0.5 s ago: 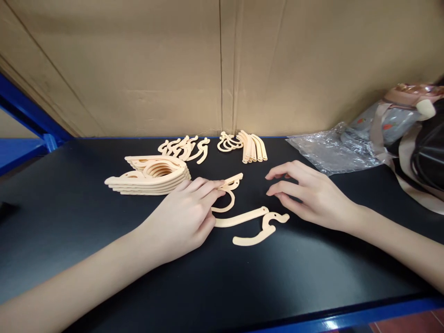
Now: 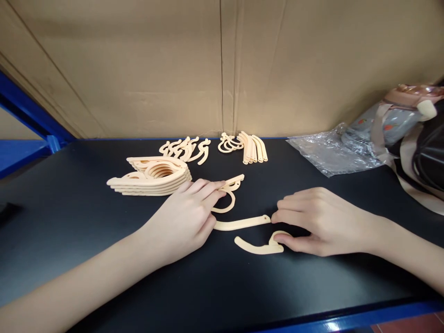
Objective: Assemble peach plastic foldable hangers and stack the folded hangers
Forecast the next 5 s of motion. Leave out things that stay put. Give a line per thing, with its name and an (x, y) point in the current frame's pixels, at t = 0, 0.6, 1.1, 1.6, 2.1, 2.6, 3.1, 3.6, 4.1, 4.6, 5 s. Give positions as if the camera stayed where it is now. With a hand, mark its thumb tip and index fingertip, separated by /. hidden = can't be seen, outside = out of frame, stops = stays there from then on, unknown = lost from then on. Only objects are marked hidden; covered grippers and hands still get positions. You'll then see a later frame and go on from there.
peach foldable hanger: (222, 203) (221, 207) (224, 209) (230, 205) (231, 202) stops
peach curved hanger end piece: (266, 247) (286, 227) (294, 223) (278, 209) (276, 207) (274, 201) (272, 200) (270, 204) stops
left hand: (208, 208)/(227, 195) (201, 207)/(225, 197) (244, 247)/(240, 210) (234, 227)/(230, 225) (233, 219)/(232, 219) (235, 221)/(233, 215) (235, 218)/(231, 217) (235, 218)/(239, 211) (234, 219)/(234, 213) (233, 213)/(232, 210) (234, 215)/(233, 212)
right hand: (277, 235)/(282, 231) (291, 209)/(288, 225) (278, 214)/(297, 210) (286, 211)/(282, 216) (284, 211)/(280, 214) (280, 209)/(282, 212) (278, 208)/(272, 208) (269, 216)/(263, 209) (271, 210)/(273, 218) (272, 206)/(274, 221) (269, 206)/(273, 221)

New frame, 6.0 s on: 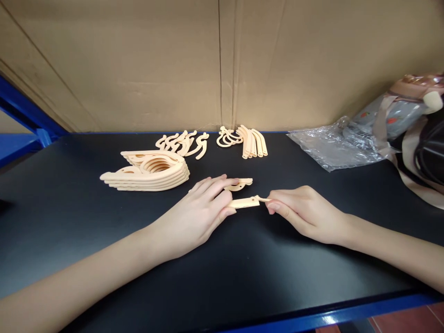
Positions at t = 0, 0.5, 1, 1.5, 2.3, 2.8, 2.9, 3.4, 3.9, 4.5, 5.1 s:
peach foldable hanger: (232, 194) (233, 196) (233, 197) (234, 197) (234, 198) (235, 198) (235, 198) (228, 192) (230, 200) (235, 209) (231, 205)
peach curved hanger end piece: (268, 200) (268, 204) (268, 207) (268, 207) (267, 208) (266, 210) (266, 210) (271, 216) (251, 213) (249, 235) hidden
left hand: (233, 208)/(232, 206) (232, 209)/(234, 204) (232, 210)/(233, 206) (232, 208)/(234, 205) (232, 209)/(233, 206) (233, 210)/(233, 209) (234, 210)/(233, 208) (233, 206)/(229, 198) (236, 212)/(232, 191) (214, 192)/(231, 183) (204, 188)/(229, 184)
right hand: (269, 205)/(275, 218) (268, 211)/(274, 215) (266, 214)/(274, 215) (267, 216)/(275, 213) (265, 217)/(276, 215) (264, 218)/(276, 217) (264, 218)/(276, 215) (270, 219)/(274, 216) (271, 225)/(256, 229) (269, 291)/(253, 242) (278, 213)/(251, 218)

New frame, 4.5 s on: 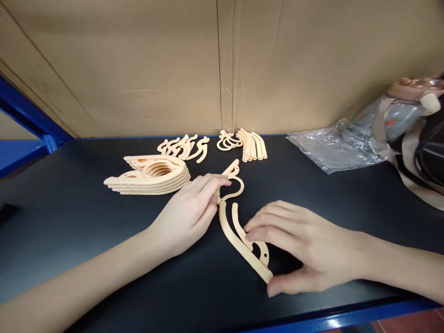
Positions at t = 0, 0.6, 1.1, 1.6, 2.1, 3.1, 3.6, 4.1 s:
peach foldable hanger: (234, 213) (231, 208) (249, 206) (248, 220) (245, 213) (252, 219) stops
left hand: (214, 196)/(231, 187) (204, 192)/(229, 188) (226, 206)/(235, 190) (242, 247)/(245, 197) (240, 234)/(241, 190) (245, 249)/(249, 187) (242, 245)/(248, 191) (243, 245)/(246, 191)
right hand: (268, 295)/(252, 246) (277, 217)/(251, 222) (269, 200)/(261, 194) (265, 220)/(254, 203) (265, 217)/(266, 219) (269, 227)/(267, 223) stops

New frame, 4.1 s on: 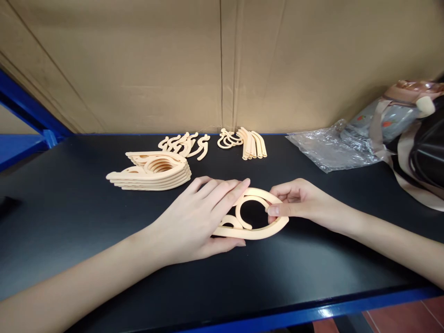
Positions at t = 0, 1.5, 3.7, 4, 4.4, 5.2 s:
peach foldable hanger: (251, 214) (266, 230) hidden (146, 158) (150, 162) (149, 163)
left hand: (242, 239)/(247, 187) (260, 261)/(266, 196) unknown
right hand: (266, 219)/(269, 217) (259, 232)/(250, 224) (269, 179)/(257, 177) (267, 181)/(257, 178) (264, 187)/(254, 181) (265, 190)/(254, 186)

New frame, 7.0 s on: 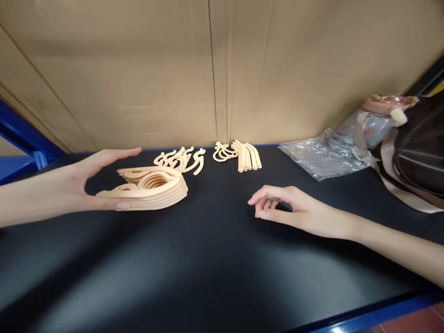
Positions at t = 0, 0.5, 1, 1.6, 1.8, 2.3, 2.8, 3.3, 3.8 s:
pair of peach curved hanger end pieces: (196, 162) (196, 162) (197, 163) (234, 199) (240, 220) (241, 230) (241, 228) (242, 226) (242, 233)
left hand: (141, 191)/(138, 150) (217, 265)/(233, 226) (214, 262)/(230, 232) (210, 248)/(231, 233) (209, 245)/(231, 228) (212, 248)/(234, 225) (208, 246)/(231, 224) (212, 246)/(234, 220) (212, 246)/(236, 219)
right hand: (261, 215)/(250, 208) (215, 184)/(205, 174) (193, 179)/(195, 170) (245, 242)/(235, 213) (256, 269)/(244, 234) (245, 189)/(242, 185) (224, 153)/(229, 156) (250, 240)/(269, 234) (246, 264)/(255, 259)

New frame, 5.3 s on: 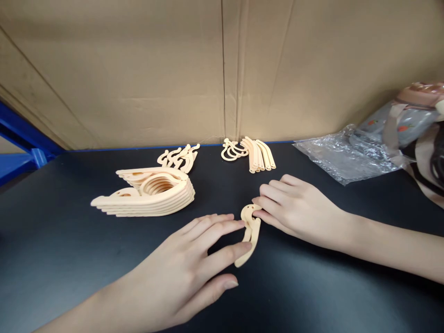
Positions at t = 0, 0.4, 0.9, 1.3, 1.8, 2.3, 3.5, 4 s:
pair of peach curved hanger end pieces: (250, 231) (241, 218) stops
peach hanger hook: hidden hidden (237, 149) (235, 147) (224, 131) (274, 198) (279, 221) (279, 221)
left hand: (231, 275)/(253, 248) (229, 256)/(242, 240) (228, 255)/(242, 243) (221, 252)/(236, 241) (219, 248)/(233, 239) (218, 244)/(234, 239) (219, 249)/(236, 243) (219, 248)/(237, 242)
right hand: (258, 209)/(265, 210) (256, 205)/(265, 206) (258, 165)/(262, 166) (239, 147)/(242, 150) (225, 141)/(230, 144) (276, 209)/(292, 215) (263, 147)/(270, 147) (269, 151)/(277, 148)

